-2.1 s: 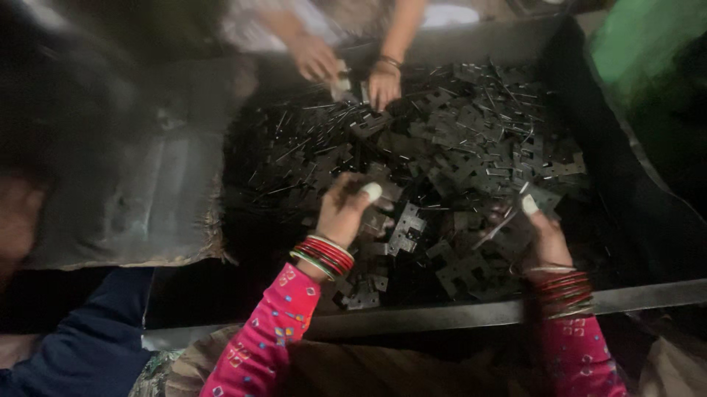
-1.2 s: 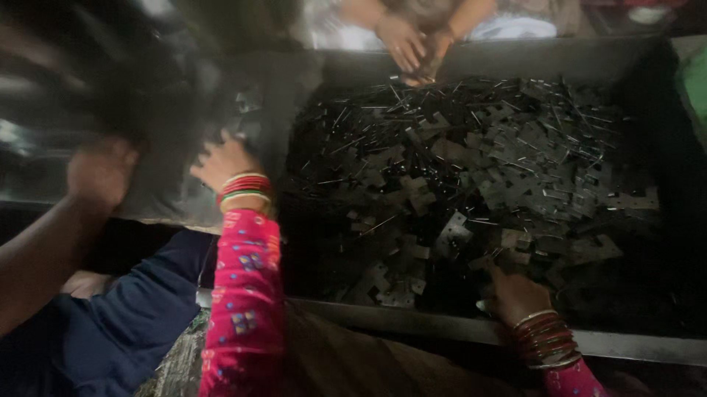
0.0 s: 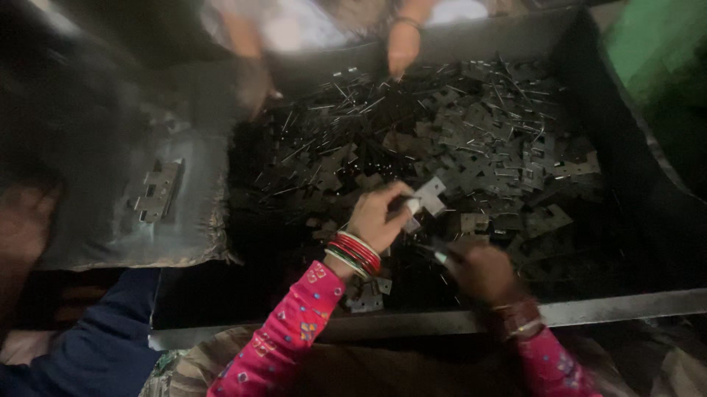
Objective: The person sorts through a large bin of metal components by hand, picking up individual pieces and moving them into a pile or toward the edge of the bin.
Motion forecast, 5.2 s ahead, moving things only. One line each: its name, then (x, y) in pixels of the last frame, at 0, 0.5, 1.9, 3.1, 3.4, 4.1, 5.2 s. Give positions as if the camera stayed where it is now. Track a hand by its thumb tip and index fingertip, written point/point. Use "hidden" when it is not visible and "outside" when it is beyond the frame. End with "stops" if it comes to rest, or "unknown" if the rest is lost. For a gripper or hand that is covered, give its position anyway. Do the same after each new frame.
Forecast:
shiny metal hinge: (425, 198) (431, 221) hidden (117, 206) stops
notched metal hinge plate: (444, 253) (487, 232) hidden hidden hidden hidden hidden
grey metal hinge: hidden hidden hidden hidden hidden (411, 218) (409, 187)
notched metal hinge plate: hidden hidden hidden (459, 230) (534, 231) (481, 246) hidden
left hand: (412, 206)/(411, 197) (444, 239)/(420, 219) (154, 150)/(137, 149) (383, 248)/(395, 231) (390, 266)/(404, 240) (391, 202)/(390, 195) (391, 205)/(395, 181)
right hand: (443, 257)/(450, 251) (485, 230)/(472, 234) (451, 268)/(463, 244) (443, 237)/(450, 220) (555, 204)/(537, 208) (483, 224)/(475, 231) (470, 278)/(498, 268)

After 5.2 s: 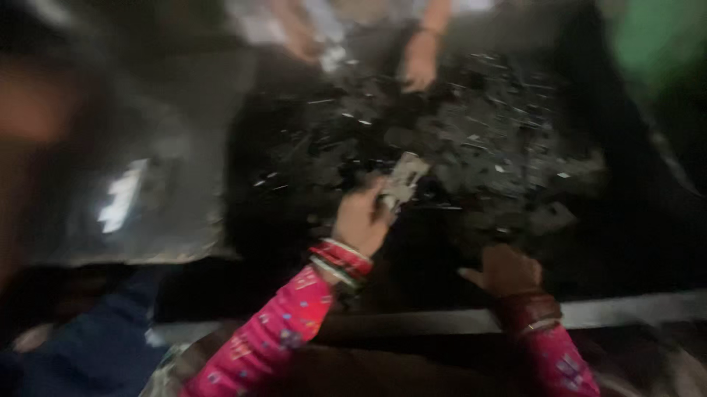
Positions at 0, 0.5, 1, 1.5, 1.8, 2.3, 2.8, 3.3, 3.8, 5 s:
grey metal hinge: (403, 182) (212, 141) (148, 169) (81, 198) (81, 198) (81, 198) hidden hidden hidden hidden
grey metal hinge: hidden hidden hidden hidden hidden (356, 189) (377, 194) (397, 200) (158, 149) (148, 178)
notched metal hinge plate: hidden hidden hidden hidden hidden hidden (478, 213) (447, 235) hidden hidden
left hand: (386, 201)/(390, 176) (220, 162)/(220, 162) (93, 190)/(73, 180) (350, 223)/(344, 220) (350, 233)/(341, 219) (364, 197)/(362, 190) (348, 211)/(340, 210) (403, 228)/(390, 201) (168, 164)/(162, 154) (355, 208)/(337, 209)
right hand: (464, 274)/(492, 264) (498, 246)/(521, 254) (491, 253)/(499, 241) (595, 206)/(579, 195) (423, 221)/(432, 209) (405, 233)/(420, 221) (458, 211)/(463, 206) (458, 213)/(443, 219) (452, 252)/(461, 233) (421, 220)/(432, 199)

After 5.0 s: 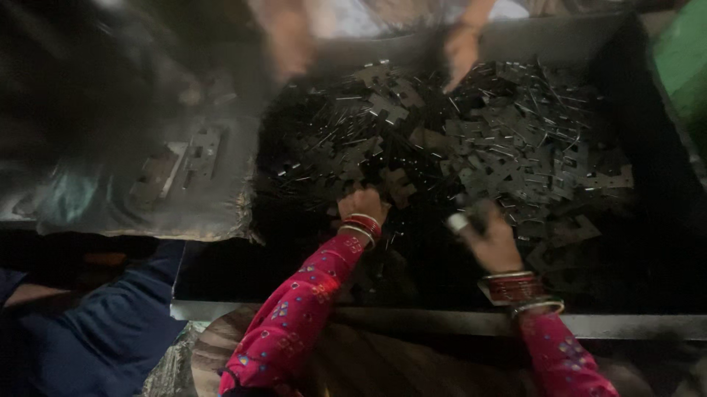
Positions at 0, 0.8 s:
left hand: (389, 204)/(371, 202) (383, 155)/(391, 148)
right hand: (456, 222)/(470, 201) (525, 218)/(506, 220)

